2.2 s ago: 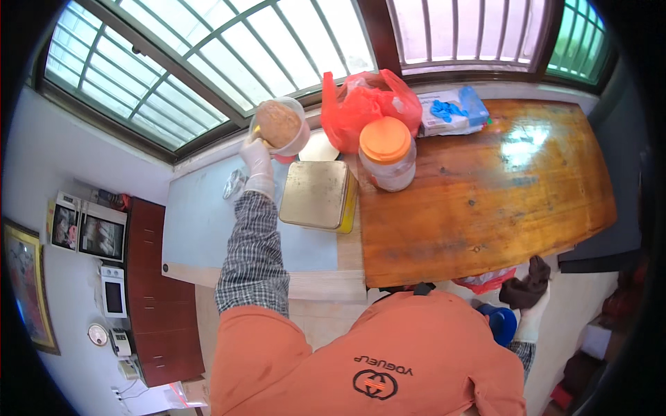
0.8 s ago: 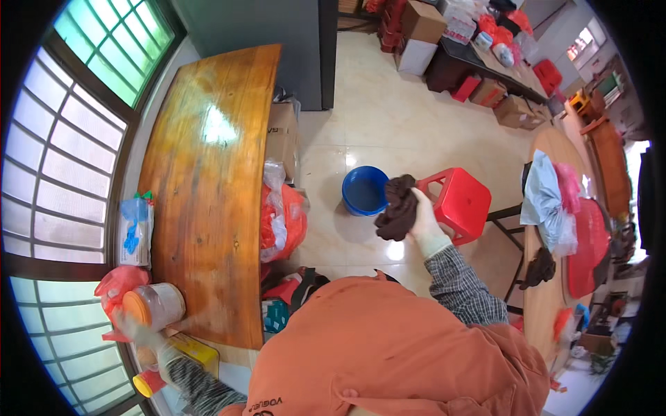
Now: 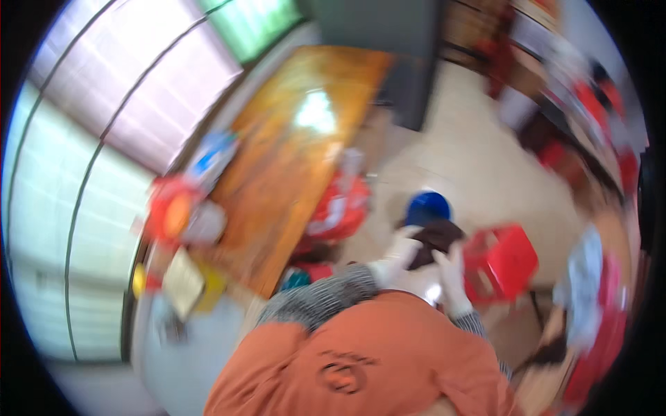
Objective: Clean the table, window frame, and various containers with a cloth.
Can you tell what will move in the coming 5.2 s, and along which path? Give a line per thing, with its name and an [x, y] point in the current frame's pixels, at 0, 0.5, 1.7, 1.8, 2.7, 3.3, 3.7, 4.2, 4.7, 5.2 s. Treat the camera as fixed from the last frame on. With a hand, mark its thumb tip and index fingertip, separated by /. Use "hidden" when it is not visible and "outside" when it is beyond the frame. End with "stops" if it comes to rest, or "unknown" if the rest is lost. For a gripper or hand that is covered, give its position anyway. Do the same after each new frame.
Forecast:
dark brown cleaning cloth: [435, 239] [447, 272] outside outside outside outside outside [527, 412] [469, 407] outside
red and clear plastic bag of food: hidden outside outside outside outside hidden hidden [549, 400] [452, 415] outside
left hand: [418, 246]/[423, 231] [449, 261]/[456, 259] [546, 401]/[544, 395] [548, 401]/[545, 395] [551, 406]/[550, 402] [554, 412]/[554, 404] [557, 412]/[557, 409] [549, 393]/[552, 390] outside/[447, 408] outside
right hand: [436, 253]/[441, 238] [443, 278]/[469, 265] outside outside outside outside outside [543, 400]/[545, 393] [470, 393]/[468, 387] [281, 406]/[278, 404]

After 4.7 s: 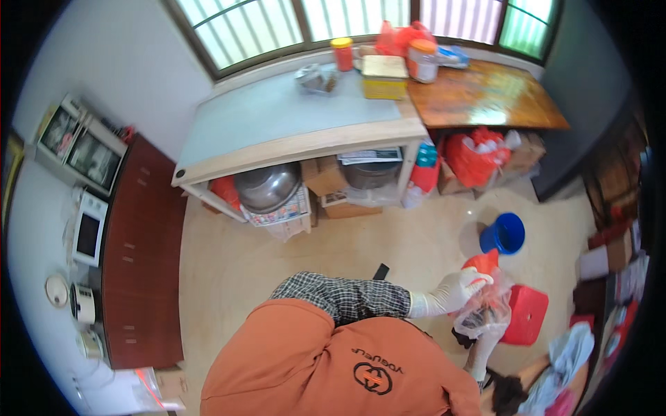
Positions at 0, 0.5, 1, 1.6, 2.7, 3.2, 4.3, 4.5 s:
dark brown cleaning cloth: [464, 337] [386, 183] [357, 131] [348, 111] [339, 96] [339, 95] [362, 110] [365, 111]
red and clear plastic bag of food: [483, 296] [355, 130] [328, 84] [332, 69] [325, 61] [322, 63] [320, 58] [319, 57]
clear tray with plastic-wrapped cup: [316, 79] [316, 79] [316, 79] [316, 79] [316, 79] [316, 79] [297, 72] [296, 70]
left hand: [480, 286]/[487, 283] [341, 140]/[348, 136] [317, 95]/[323, 94] [331, 70]/[336, 70] [326, 74]/[326, 72] [308, 90]/[310, 94] [308, 82]/[312, 85] [307, 80]/[312, 83]
right hand: [486, 313]/[492, 304] [381, 153]/[375, 155] [351, 112]/[349, 117] [354, 94]/[351, 96] [340, 78]/[339, 82] [341, 76]/[340, 80] [366, 99]/[366, 101] [369, 101]/[369, 102]

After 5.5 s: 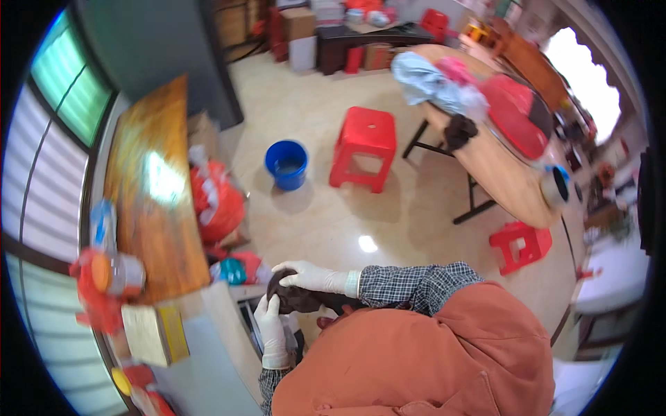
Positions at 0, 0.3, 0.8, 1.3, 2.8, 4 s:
dark brown cleaning cloth: [296, 294] [344, 243] [434, 149] [500, 135] [413, 58] [317, 120]
tied pale blue plastic bag: [429, 83] [429, 83] [429, 83] [429, 83] [387, 89] [285, 140]
left hand: [277, 297]/[278, 288] [321, 228]/[329, 224] [427, 126]/[431, 129] [445, 88]/[444, 79] [382, 71]/[379, 63] [272, 121]/[266, 117]
right hand: [285, 283]/[275, 273] [360, 230]/[350, 218] [437, 161]/[433, 148] [507, 133]/[501, 131] [415, 59]/[414, 57] [310, 132]/[308, 125]

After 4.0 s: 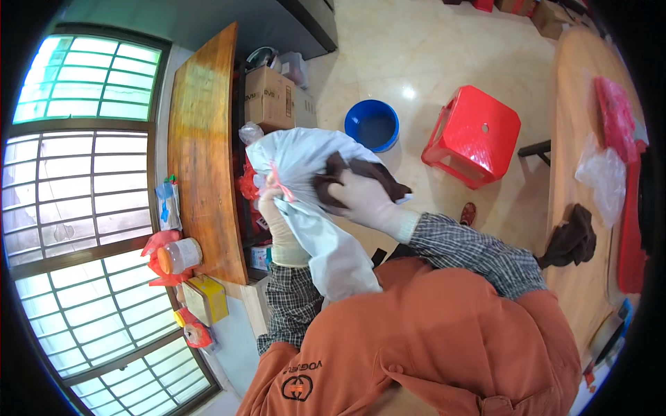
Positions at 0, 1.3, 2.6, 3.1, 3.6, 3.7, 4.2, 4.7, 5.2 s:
dark brown cleaning cloth: [356, 181] [449, 151] [438, 206] [426, 156] [443, 146] [435, 137] [475, 136] [456, 143] [390, 191]
tied pale blue plastic bag: [312, 192] [394, 212] [400, 208] [417, 209] [459, 206] [454, 206] [451, 207] [371, 210] [320, 189]
left hand: [282, 189]/[280, 171] [366, 208]/[368, 199] [400, 231]/[407, 229] [408, 221]/[395, 226] [457, 258]/[450, 260] [471, 259]/[462, 260] [449, 257]/[434, 258] [320, 243]/[311, 239] [253, 201]/[253, 172]
right hand: [336, 208]/[336, 194] [446, 151]/[446, 142] [445, 212]/[446, 205] [429, 152]/[430, 143] [449, 149]/[445, 142] [445, 147]/[432, 134] [481, 142]/[479, 132] [460, 131]/[451, 124] [380, 182]/[368, 185]

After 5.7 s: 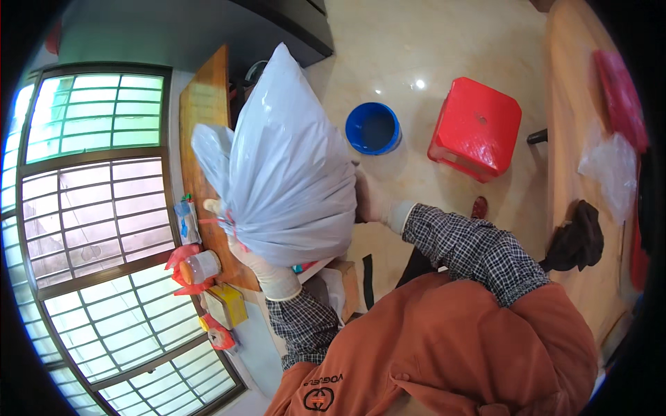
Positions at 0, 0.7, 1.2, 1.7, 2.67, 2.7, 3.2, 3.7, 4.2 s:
dark brown cleaning cloth: [358, 200] [301, 208] [256, 215] [152, 136] [251, 134] [251, 133] [216, 113] [292, 68] [310, 53]
tied pale blue plastic bag: [286, 172] [296, 190] [232, 174] [230, 209] [214, 142] [214, 140] [189, 117] [171, 142] [177, 160]
left hand: [226, 223]/[219, 198] [277, 197]/[248, 181] [217, 190]/[220, 176] [204, 161]/[206, 148] [206, 137]/[205, 127] [202, 138]/[201, 128] [172, 136]/[171, 132] [155, 156]/[155, 157] [160, 173]/[166, 187]
right hand: [341, 167]/[319, 180] [292, 211]/[291, 195] [259, 250]/[255, 229] [172, 136]/[162, 128] [219, 118]/[216, 126] [225, 119]/[221, 127] [206, 99]/[200, 114] [287, 49]/[278, 58] [308, 32]/[302, 38]

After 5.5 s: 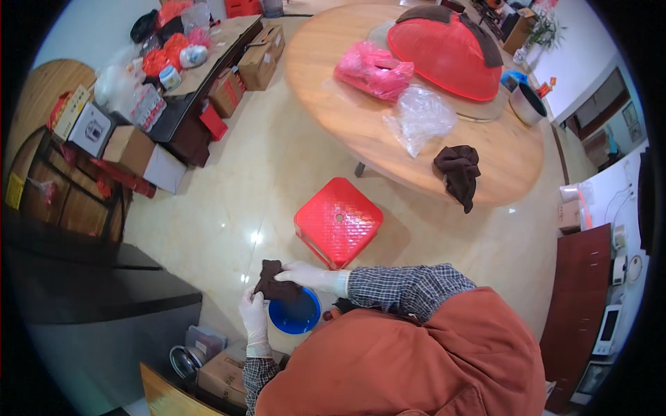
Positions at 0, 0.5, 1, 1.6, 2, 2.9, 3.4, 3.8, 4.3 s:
dark brown cleaning cloth: [276, 284] [278, 291] [261, 315] [289, 280] [306, 297] [322, 295] [333, 262] [332, 317] outside
clear plastic bag: [421, 118] [421, 118] [421, 118] [421, 118] [416, 116] [420, 121] [401, 133] [350, 222] outside
left hand: [259, 293]/[258, 286] [254, 308]/[255, 298] [241, 333]/[239, 325] [270, 310]/[265, 300] [289, 331]/[283, 323] [307, 324]/[300, 315] [321, 301]/[312, 288] [324, 340]/[316, 335] outside
right hand: [277, 277]/[277, 280] [396, 243]/[397, 229] [456, 175]/[456, 155] [453, 117]/[452, 107] [428, 116]/[429, 104] [430, 131]/[434, 104] [419, 138]/[406, 112] [373, 193]/[346, 169] [298, 400]/[258, 395]

